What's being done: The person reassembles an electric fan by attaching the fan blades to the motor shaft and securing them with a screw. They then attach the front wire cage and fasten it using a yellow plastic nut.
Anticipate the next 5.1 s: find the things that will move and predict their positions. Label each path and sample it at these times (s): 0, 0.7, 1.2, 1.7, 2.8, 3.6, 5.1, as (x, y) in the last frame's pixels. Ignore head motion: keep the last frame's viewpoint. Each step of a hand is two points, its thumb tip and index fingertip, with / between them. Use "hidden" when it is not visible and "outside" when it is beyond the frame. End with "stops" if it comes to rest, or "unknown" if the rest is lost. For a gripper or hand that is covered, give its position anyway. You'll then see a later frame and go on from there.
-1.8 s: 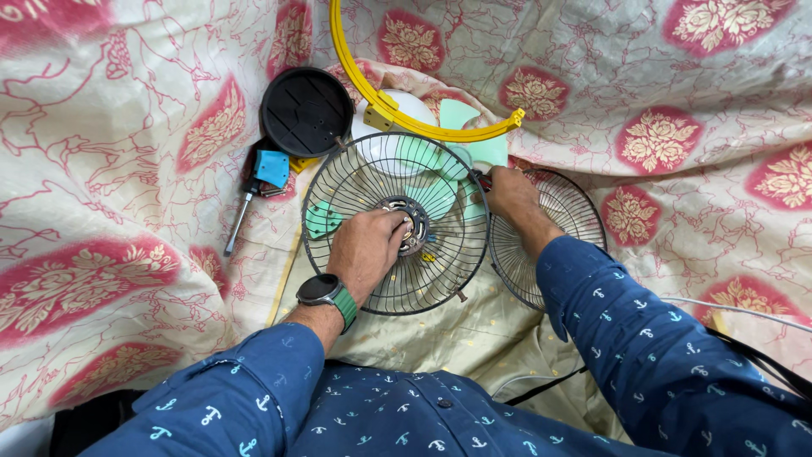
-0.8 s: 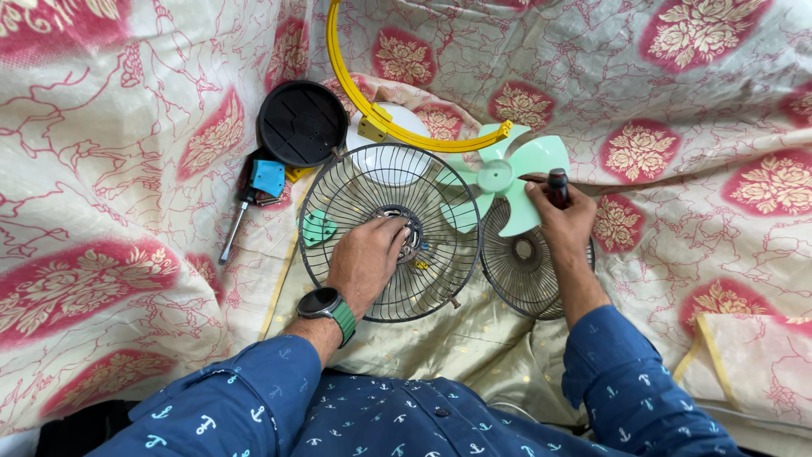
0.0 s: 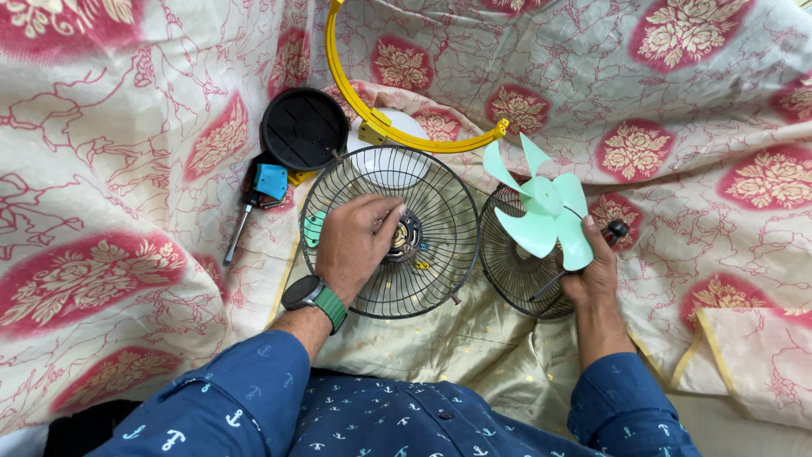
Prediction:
mint green five-blade fan propeller: (543, 201) (458, 219) (418, 233) (417, 225) (435, 205) (430, 211) (425, 218)
screwdriver with red and black handle: (610, 236) (539, 223) (501, 223) (498, 219) (519, 212) (514, 212) (502, 200)
left hand: (401, 210)/(400, 200) (409, 224)/(409, 222) (387, 219)/(367, 216) (392, 216)/(375, 207) (423, 229)/(413, 214) (399, 216)/(398, 206) (391, 227)/(372, 228)
right hand: (587, 212)/(569, 208) (515, 228)/(517, 225) (471, 234)/(472, 232) (467, 227)/(468, 228) (491, 212)/(487, 217) (485, 217)/(486, 219) (473, 208)/(476, 205)

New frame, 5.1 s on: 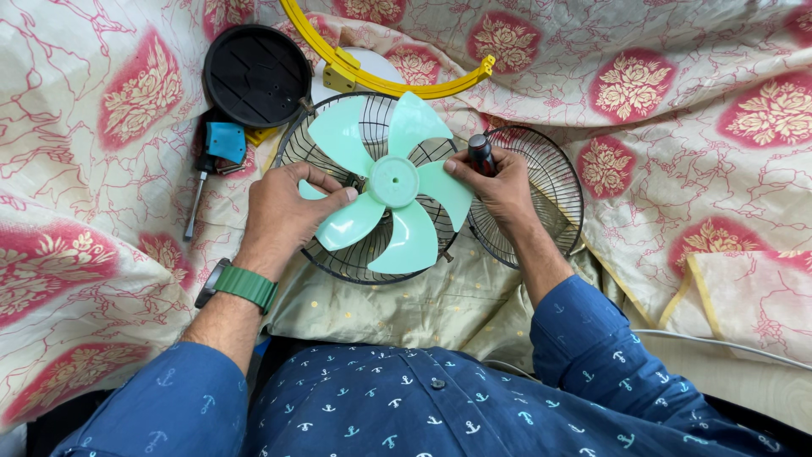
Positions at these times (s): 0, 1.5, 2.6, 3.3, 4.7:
mint green five-blade fan propeller: (393, 182) (380, 190) (377, 194) (376, 199) (406, 194)
screwdriver with red and black handle: (482, 156) (446, 134) (421, 183) (421, 188) (491, 182)
left hand: (352, 196)/(331, 197) (368, 239)/(355, 244) (388, 226)/(372, 184) (381, 210)/(383, 196) (315, 179)/(270, 145)
right hand: (448, 167)/(453, 163) (418, 143)/(427, 115) (394, 200)/(420, 189) (393, 203)/(420, 196) (467, 180)/(478, 195)

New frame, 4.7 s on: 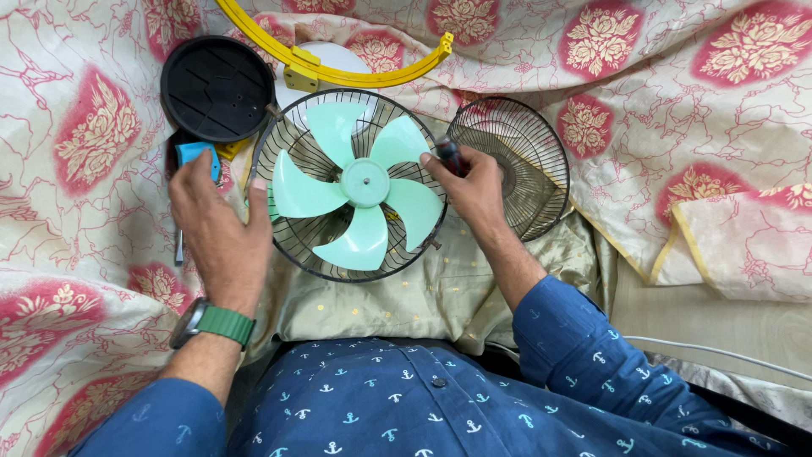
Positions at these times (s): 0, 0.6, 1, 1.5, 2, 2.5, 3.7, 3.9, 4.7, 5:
mint green five-blade fan propeller: (365, 183) (348, 184) (360, 184) (383, 164) (450, 133) (546, 124) (546, 136) stops
black wire fan cage with motor: (349, 185) (333, 188) (342, 188) (356, 171) (412, 146) (508, 136) (513, 141) stops
screwdriver with red and black handle: (452, 159) (444, 197) (461, 197) (493, 194) (548, 174) (606, 181) (605, 207) stops
yellow curved fan stand with white round base: (304, 74) (304, 74) (304, 74) (304, 74) (304, 74) (289, 64) (302, 68) stops
small yellow plastic nut: (391, 216) (391, 216) (391, 216) (391, 216) (391, 216) (391, 216) (389, 216) (389, 216) (432, 210) (432, 210)
small blue plastic nut: hidden hidden hidden hidden (382, 200) (382, 200) (394, 214) (396, 216) (436, 213) (436, 213)
bunch of small metal screws: hidden hidden hidden hidden hidden (396, 205) (403, 203) (404, 203) (411, 218) (409, 215)
left hand: (260, 181)/(203, 152) (245, 196)/(268, 207) (255, 188)/(283, 212) (268, 181)/(292, 186) (313, 91)/(285, 87) (289, 48)/(269, 56) (413, 209)/(411, 188) (394, 239)/(376, 211) (389, 249)/(387, 210) (409, 247)/(395, 194)
right hand: (426, 161)/(441, 174) (418, 199)/(415, 199) (432, 205)/(427, 201) (462, 196)/(457, 201) (510, 175)/(498, 177) (572, 177)/(553, 165) (572, 196)/(559, 189) (572, 197)/(563, 195) stops

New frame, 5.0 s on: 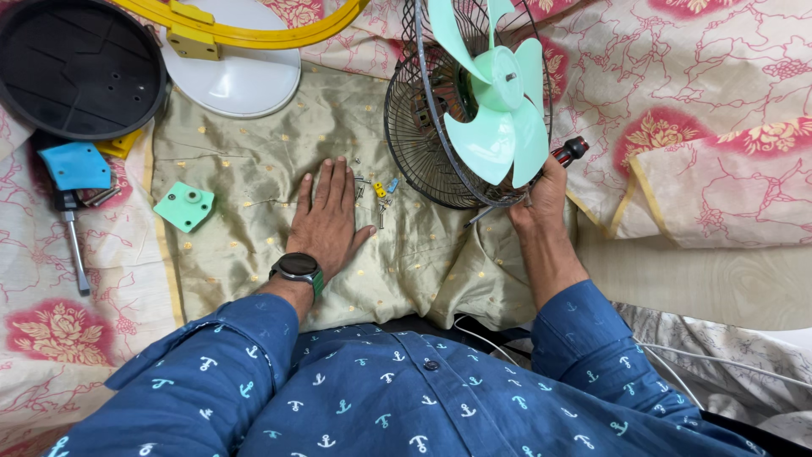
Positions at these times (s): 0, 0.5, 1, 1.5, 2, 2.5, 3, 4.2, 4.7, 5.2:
mint green five-blade fan propeller: (501, 79) (503, 79) (499, 73) (505, 68) (513, 62) (522, 53) (479, 52) (419, 38) (360, 61) (346, 70)
black wire fan cage with motor: (468, 89) (470, 89) (465, 84) (471, 78) (478, 72) (487, 62) (440, 66) (373, 66) (310, 84) (298, 85)
screwdriver with red and black handle: (567, 152) (569, 156) (565, 151) (568, 146) (576, 143) (579, 142) (554, 131) (526, 115) (499, 117) (493, 123)
yellow curved fan stand with white round base: (198, 39) (198, 39) (198, 39) (198, 39) (197, 32) (219, 48) (273, 121) (285, 177) stops
bunch of small metal screws: (365, 192) (379, 208) (375, 195) (374, 192) (374, 192) (374, 192) (374, 192) hidden hidden hidden
left hand: (372, 226)/(347, 171) (359, 221)/(369, 175) (362, 238)/(380, 211) (317, 130)/(284, 107) (158, 5)/outside (177, 1)/outside (265, 59)/(254, 58) outside (34, 21)/outside outside
right hand: (533, 146)/(526, 151) (532, 149)/(527, 152) (530, 142)/(518, 138) (533, 139)/(527, 143) (542, 140)/(532, 136) (542, 132)/(538, 133) (517, 127)/(503, 126) (486, 115)/(459, 109) (455, 118)/(442, 115) (449, 125)/(448, 130)

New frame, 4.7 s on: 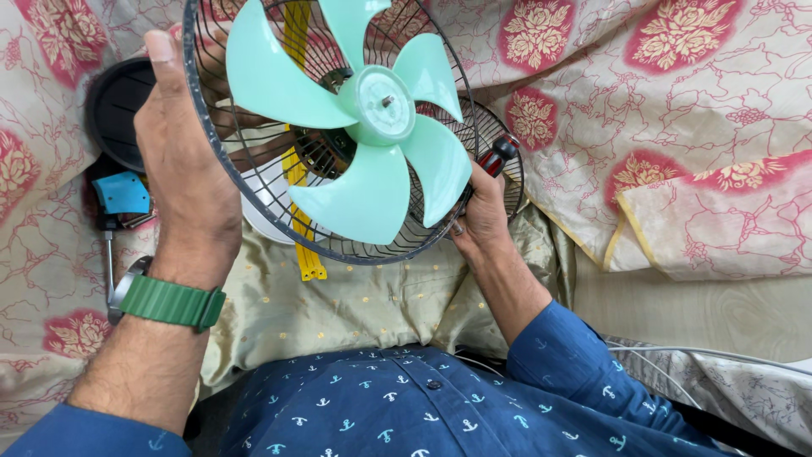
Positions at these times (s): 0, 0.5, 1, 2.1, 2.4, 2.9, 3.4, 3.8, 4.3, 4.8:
mint green five-blade fan propeller: (381, 105) (369, 112) (344, 143) (330, 146) (333, 148) (332, 150) (329, 150) (328, 143) (327, 137) (332, 126)
black wire fan cage with motor: (337, 122) (328, 122) (314, 137) (304, 134) (308, 135) (305, 137) (304, 136) (306, 138) (302, 137) (312, 154)
screwdriver with red and black handle: (496, 157) (491, 162) (473, 189) (465, 187) (462, 184) (468, 179) (465, 175) stops
yellow curved fan stand with white round base: (296, 165) (296, 165) (296, 165) (296, 165) (296, 165) (296, 165) (296, 165) (296, 165) (296, 165) (281, 262)
left hand: (150, 63)/(250, 40) (143, 39)/(242, 52) (138, 80)/(222, 85) outside/(225, 28) (184, 4)/(238, 46) (174, 6)/(232, 50) (176, 14)/(230, 52) (163, 15)/(236, 47) (304, 286)/(309, 253) (321, 281)/(317, 262)
right hand: (458, 157)/(446, 154) (452, 163)/(452, 167) (438, 185)/(433, 178) (438, 175)/(424, 181) (441, 165)/(417, 179) (444, 162)/(423, 177) (440, 160)/(425, 176) (440, 154)/(428, 176) (437, 154)/(428, 178) (437, 153)/(421, 164)

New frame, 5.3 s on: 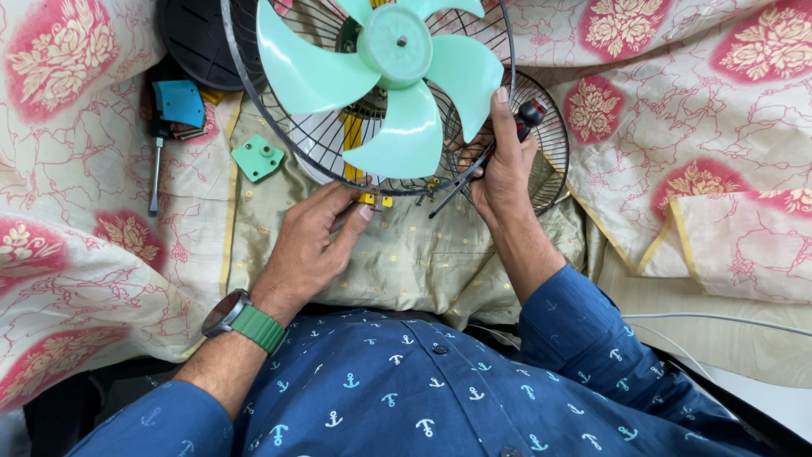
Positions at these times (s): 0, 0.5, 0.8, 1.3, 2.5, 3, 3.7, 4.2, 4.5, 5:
mint green five-blade fan propeller: (397, 46) (378, 62) (377, 63) (373, 67) (380, 32) (382, 34) (367, 34) (363, 30) (358, 38) (359, 40)
black wire fan cage with motor: (370, 66) (351, 56) (349, 57) (345, 61) (352, 33) (356, 32) (345, 31) (340, 27) (337, 34) (340, 39)
screwdriver with red and black handle: (524, 122) (513, 118) (509, 118) (487, 155) (455, 165) (542, 146) (420, 204) (418, 216) (412, 216) (408, 205)
yellow curved fan stand with white round base: (351, 129) (353, 132) (350, 131) (349, 133) (347, 107) (344, 110) (335, 112) (336, 106) (333, 111) (333, 113)
small yellow plastic nut: (434, 169) (434, 169) (434, 169) (434, 169) hidden (500, 118) (375, 187) (370, 199) (366, 206) (362, 202)
left hand: (369, 210)/(367, 196) (370, 208)/(372, 196) (370, 205)/(370, 191) (367, 208)/(367, 194) (374, 183)/(373, 170) (371, 185)/(370, 174) (363, 185)/(343, 199) (360, 183)/(361, 185) (354, 187)/(353, 186) (347, 187)/(347, 189)
right hand: (501, 94)/(478, 110) (493, 93)/(474, 118) (505, 95)/(467, 117) (469, 163)/(463, 158) (440, 175)/(457, 174) (496, 127)/(504, 125) (378, 198)/(388, 181) (379, 210)/(384, 192) (373, 220)/(376, 200) (373, 216)/(379, 201)

